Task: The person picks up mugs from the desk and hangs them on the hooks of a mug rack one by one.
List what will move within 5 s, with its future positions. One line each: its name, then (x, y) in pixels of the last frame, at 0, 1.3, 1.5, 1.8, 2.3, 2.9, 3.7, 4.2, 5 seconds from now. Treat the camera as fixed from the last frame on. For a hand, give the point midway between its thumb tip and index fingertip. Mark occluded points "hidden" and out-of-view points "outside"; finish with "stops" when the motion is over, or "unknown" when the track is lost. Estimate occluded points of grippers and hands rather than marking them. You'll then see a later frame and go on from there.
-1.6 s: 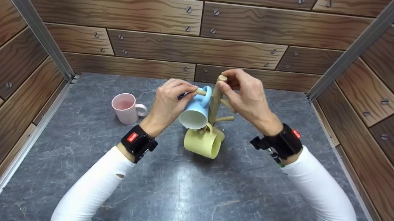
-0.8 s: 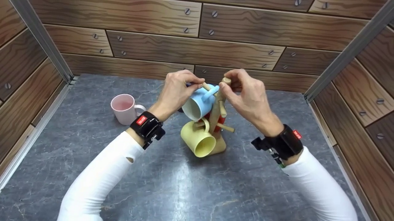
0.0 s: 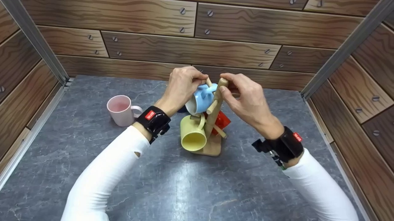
pink mug: (121, 110) (121, 110) (121, 110) (121, 110) (121, 110) (127, 110) (129, 111) (144, 111) (168, 122)
left hand: (212, 82) (157, 97) (150, 101) (147, 104) (138, 105) (138, 108) (140, 106) (154, 103) (170, 111)
right hand: (227, 86) (254, 88) (257, 92) (259, 96) (261, 98) (260, 101) (259, 102) (259, 103) (258, 107)

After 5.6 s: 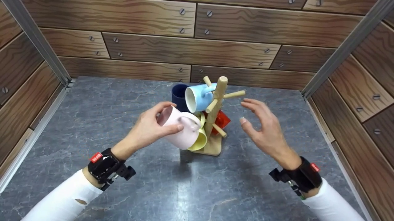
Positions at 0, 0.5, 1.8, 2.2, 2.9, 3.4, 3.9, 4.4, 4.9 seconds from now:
wooden mug rack: (212, 117) (212, 117) (212, 117) (212, 117) (212, 117) (212, 117) (212, 117) (212, 117) (218, 99)
pink mug: (180, 128) (189, 132) (197, 123) (198, 122) (203, 122) (207, 124) (209, 126) stops
left hand: (185, 119) (195, 123) (196, 113) (196, 115) (199, 118) (196, 116) (191, 103) (219, 115) (219, 116)
right hand: (246, 114) (222, 126) (221, 122) (223, 121) (226, 114) (229, 113) (242, 105) (236, 85) (223, 83)

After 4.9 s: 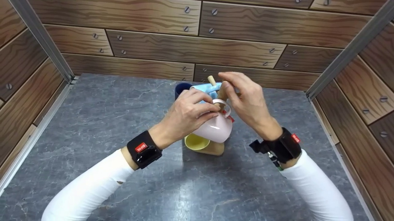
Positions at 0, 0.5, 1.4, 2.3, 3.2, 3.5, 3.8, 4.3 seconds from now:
wooden mug rack: (222, 98) (221, 98) (223, 106) (229, 114) stops
pink mug: (215, 127) (215, 127) (211, 121) (215, 104) stops
dark blue mug: (181, 89) (181, 89) (181, 89) (181, 89) (181, 89) (181, 89) (181, 89) (194, 91)
left hand: (223, 116) (223, 115) (218, 108) (225, 88) (195, 81) (196, 86) (199, 87) (200, 90)
right hand: (228, 83) (227, 84) (232, 83) (246, 81) (285, 74) (288, 88) (291, 103) (288, 106)

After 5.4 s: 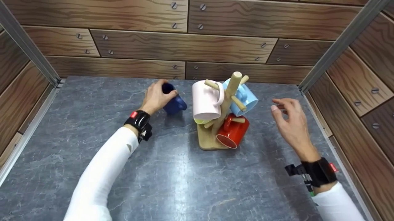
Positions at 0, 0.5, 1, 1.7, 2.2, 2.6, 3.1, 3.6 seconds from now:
dark blue mug: (174, 101) (178, 116) (184, 131) (193, 150) (194, 149) (199, 146) (200, 145) (201, 142)
left hand: (179, 91) (181, 103) (185, 114) (196, 128) (198, 127) (198, 126) stops
right hand: (276, 107) (276, 112) (267, 121) (223, 145) (214, 145) (219, 138) (221, 136) (223, 134)

